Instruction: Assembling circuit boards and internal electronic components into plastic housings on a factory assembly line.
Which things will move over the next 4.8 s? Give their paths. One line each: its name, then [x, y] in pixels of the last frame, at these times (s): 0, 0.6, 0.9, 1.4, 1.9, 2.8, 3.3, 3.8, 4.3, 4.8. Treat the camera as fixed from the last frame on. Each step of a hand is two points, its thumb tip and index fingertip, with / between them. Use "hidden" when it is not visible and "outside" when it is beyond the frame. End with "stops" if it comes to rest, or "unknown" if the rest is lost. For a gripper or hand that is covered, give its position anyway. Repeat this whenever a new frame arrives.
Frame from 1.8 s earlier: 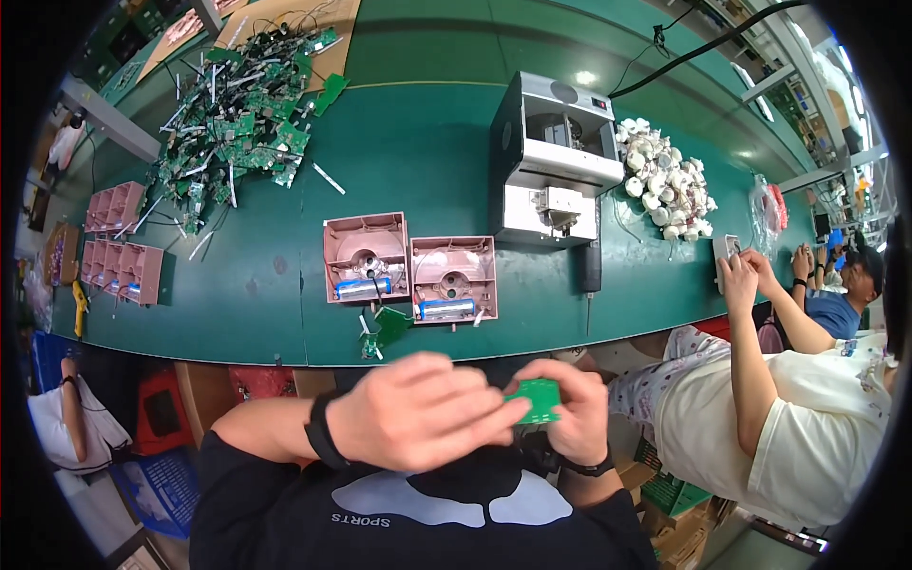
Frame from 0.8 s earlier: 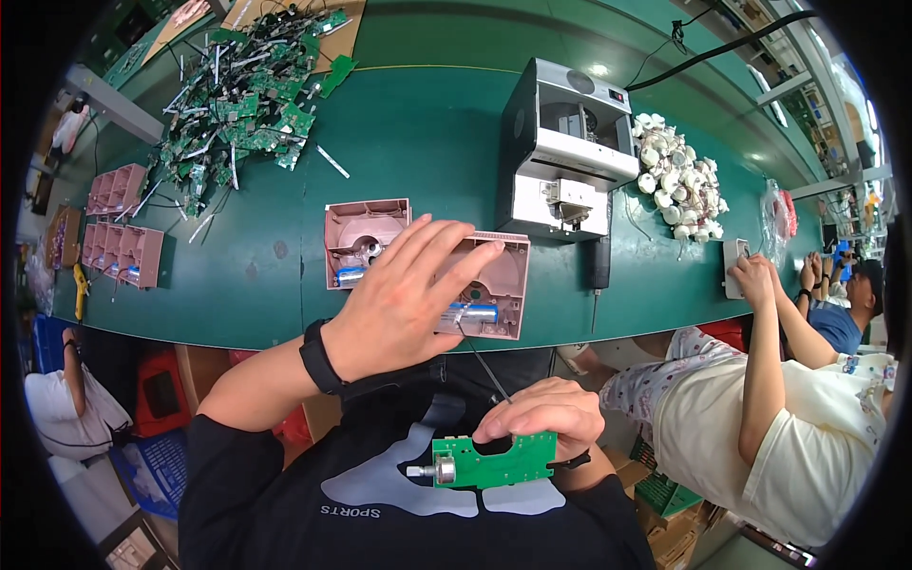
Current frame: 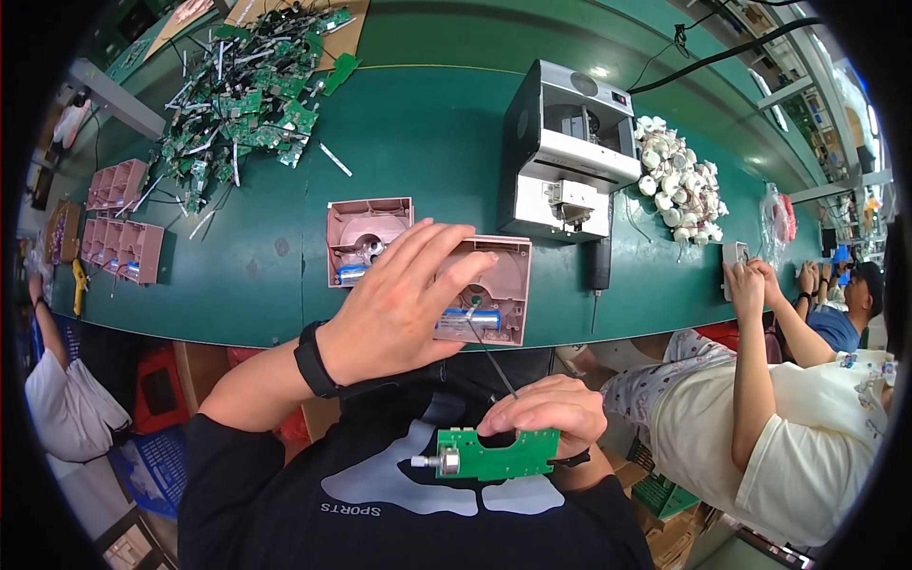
pink plastic housing with blue battery: [480, 289] [468, 294] [483, 286] [475, 328] [466, 270] [451, 246] stops
green circuit board with knob: [496, 455] [447, 398] [457, 411] [509, 413] [465, 343] [442, 308] stops
left hand: [451, 336]/[491, 256] [442, 345]/[458, 308] [454, 347]/[482, 311] [444, 382]/[476, 350] [444, 325]/[470, 296] [435, 297]/[448, 268] [430, 294]/[448, 251] [426, 377]/[440, 317] [444, 405]/[459, 359] [503, 398]/[520, 353]
right hand: [508, 449]/[510, 420] [471, 377]/[462, 365] [478, 385]/[473, 381] [508, 327]/[521, 298] [476, 330]/[472, 327] [468, 329]/[472, 325] [610, 219]/[624, 201] [615, 183]/[627, 168] [612, 173]/[630, 174] [773, 145]/[746, 133]

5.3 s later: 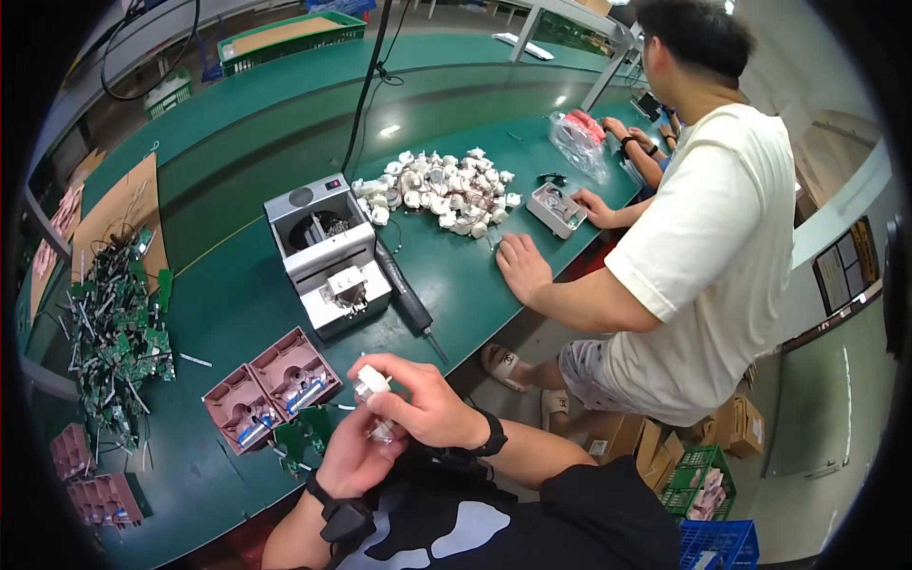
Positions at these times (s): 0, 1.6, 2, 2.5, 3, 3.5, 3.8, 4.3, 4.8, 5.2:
small motor with white cap: [372, 383] [327, 383] [327, 382] [306, 386] [298, 388] [301, 386] [296, 384] [296, 384] [296, 384] hidden
small motor with white cap: [383, 429] hidden hidden hidden hidden hidden [288, 468] [284, 472] [277, 462] [264, 405]
left hand: [365, 394]/[390, 398] [346, 447]/[314, 416] [326, 444]/[313, 401] [332, 447]/[322, 403] [334, 448]/[328, 410] [331, 451]/[320, 411] [290, 467]/[275, 423] [268, 473]/[282, 446] [267, 482]/[269, 451] [315, 462]/[285, 444]
right hand: [371, 399]/[358, 374] [350, 391]/[341, 371] [343, 381]/[333, 364] [324, 381]/[310, 366] [319, 389]/[303, 384] [331, 386]/[310, 382] [332, 395]/[308, 383] [315, 483]/[290, 461] [292, 463]/[267, 445] [284, 409]/[258, 390]

